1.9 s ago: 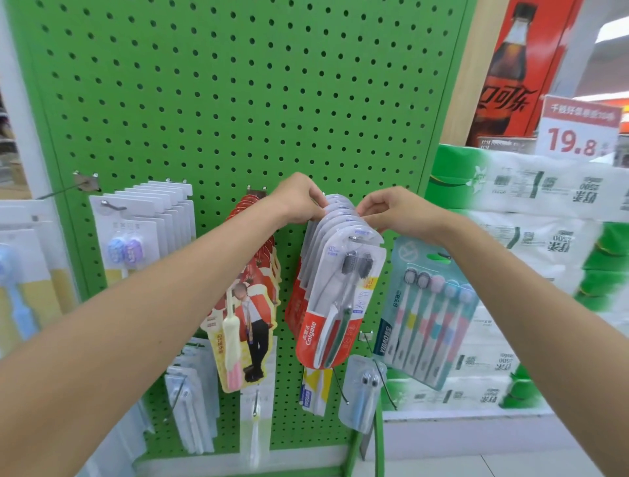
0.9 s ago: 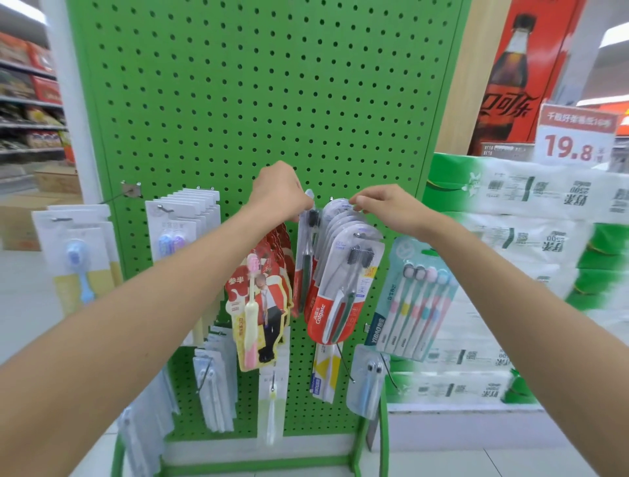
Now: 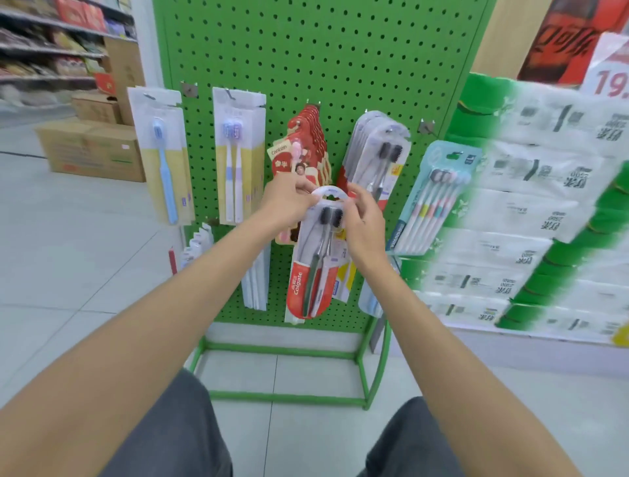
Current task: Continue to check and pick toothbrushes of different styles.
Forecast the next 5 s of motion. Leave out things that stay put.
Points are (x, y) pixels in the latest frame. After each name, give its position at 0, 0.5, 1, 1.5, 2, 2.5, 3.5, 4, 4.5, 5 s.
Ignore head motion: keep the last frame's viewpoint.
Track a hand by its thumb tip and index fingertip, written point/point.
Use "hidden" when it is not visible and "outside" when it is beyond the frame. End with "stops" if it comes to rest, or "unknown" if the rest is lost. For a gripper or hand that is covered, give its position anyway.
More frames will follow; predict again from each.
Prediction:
red and white Colgate toothbrush twin pack (green and white brushes): (318, 254) (314, 331) (332, 351) (332, 347) (327, 327) (322, 322) (310, 334) (320, 346) (323, 355) (327, 347)
left hand: (318, 199)/(322, 197) (318, 288)/(321, 284) (334, 310)/(337, 312) (326, 318)/(326, 323) (322, 315)/(322, 315) (313, 310)/(314, 313) (302, 304)/(316, 315) (318, 310)/(332, 323) (329, 317)/(337, 333) (337, 325)/(345, 317)
right hand: (346, 200)/(343, 186) (337, 282)/(329, 286) (346, 308)/(342, 312) (353, 314)/(341, 320) (326, 338)/(322, 336) (312, 369)/(311, 358) (307, 394)/(310, 345) (331, 340)/(329, 329) (357, 310)/(352, 319) (337, 310)/(346, 304)

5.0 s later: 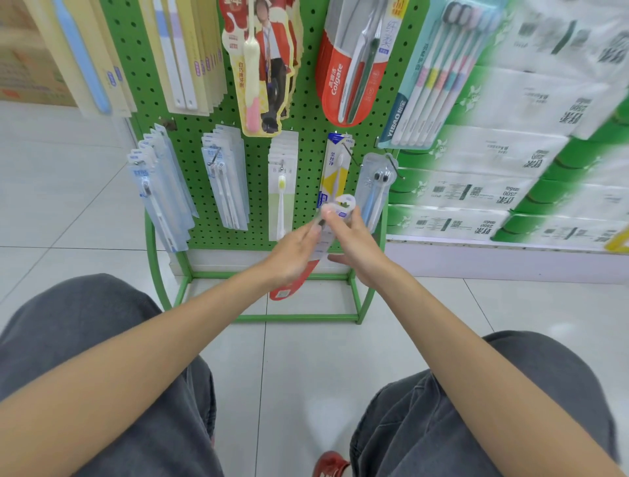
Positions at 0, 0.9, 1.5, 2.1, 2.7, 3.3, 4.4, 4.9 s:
red and white Colgate toothbrush twin pack (green and white brushes): (313, 251) (317, 259) (298, 109) (306, 23) (314, 21) (328, 9) hidden hidden
left hand: (323, 224)/(333, 218) (314, 203)/(310, 202) outside/(304, 17) outside outside outside outside outside
right hand: (322, 207)/(334, 205) (335, 200)/(327, 206) (381, 25)/(372, 23) outside outside outside outside outside

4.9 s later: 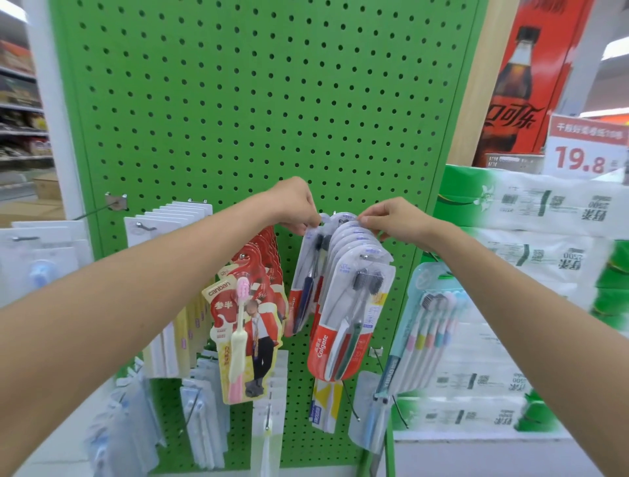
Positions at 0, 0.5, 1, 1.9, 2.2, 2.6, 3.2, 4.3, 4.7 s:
red and white Colgate toothbrush twin pack (navy and white brushes): (308, 275) (300, 284) (301, 327) outside outside outside outside outside outside
left hand: (310, 222)/(309, 222) (306, 227)/(302, 230) (297, 257)/(303, 256) (288, 453)/(281, 461) (290, 463)/(299, 466) (293, 451)/(303, 453) (302, 461)/(296, 440) (275, 460)/(285, 427) (270, 439)/(290, 443)
right hand: (361, 221)/(355, 226) (347, 212)/(343, 208) (336, 256)/(320, 240) (311, 425)/(308, 434) (310, 460)/(307, 452) outside/(305, 470) outside outside outside

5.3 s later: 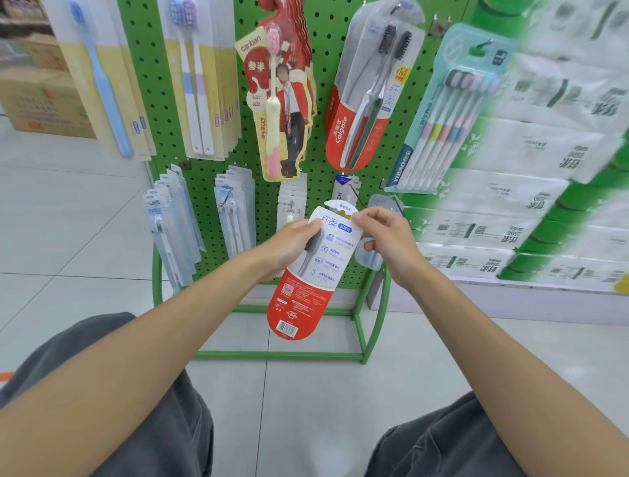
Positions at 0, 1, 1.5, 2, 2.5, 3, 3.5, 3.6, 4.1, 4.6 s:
red and white Colgate toothbrush twin pack (navy and white brushes): (314, 269) (315, 277) (321, 268) (317, 195) (327, 79) (326, 75) (331, 63) (331, 63) (340, 74) hidden
left hand: (322, 221)/(333, 235) (316, 215)/(321, 212) (329, 218)/(320, 213) (334, 138)/(327, 129) (353, 10)/outside (347, 22)/(330, 10) (350, 16)/(343, 6) (348, 18)/(342, 8) (355, 31)/(365, 19) (349, 9)/(354, 11)
right hand: (356, 215)/(357, 224) (333, 225)/(319, 224) (334, 215)/(330, 211) (344, 125)/(346, 122) outside outside (390, 12)/(380, 23) (390, 12)/(380, 24) (392, 11)/(385, 11) (394, 33)/(394, 36)

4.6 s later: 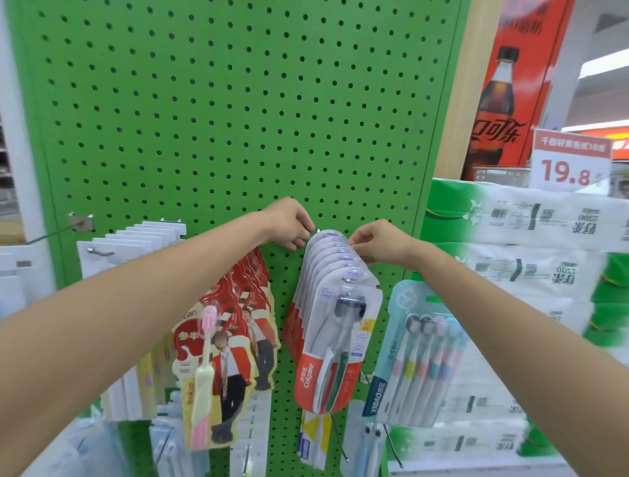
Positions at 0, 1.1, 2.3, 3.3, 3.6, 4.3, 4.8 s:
red and white Colgate toothbrush twin pack (white and green brushes): hidden (290, 291) (274, 339) outside outside outside outside
left hand: (305, 235)/(310, 233) (295, 234)/(291, 239) (271, 261)/(264, 269) outside outside outside outside
right hand: (351, 251)/(351, 255) (346, 246)/(339, 248) (321, 248)/(317, 254) outside outside outside outside

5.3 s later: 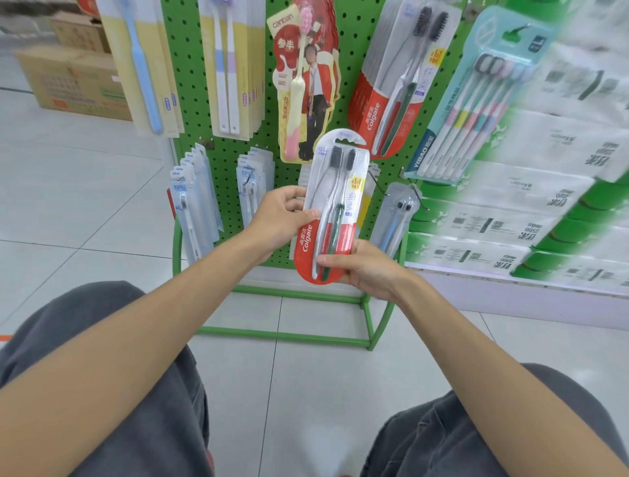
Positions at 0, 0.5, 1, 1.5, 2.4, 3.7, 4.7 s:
red and white Colgate toothbrush twin pack (white and green brushes): (331, 208) (316, 222) (318, 228) (324, 239) (322, 265) (346, 182) (353, 51)
left hand: (319, 210)/(319, 197) (329, 209)/(319, 195) (309, 202)/(323, 206) (317, 203)/(332, 217) (347, 244)/(353, 238) (355, 107)/(354, 124) outside
right hand: (316, 262)/(309, 245) (314, 273)/(317, 228) (308, 287)/(308, 263) (318, 268)/(318, 250) (344, 219)/(333, 224) (393, 143)/(395, 120) outside

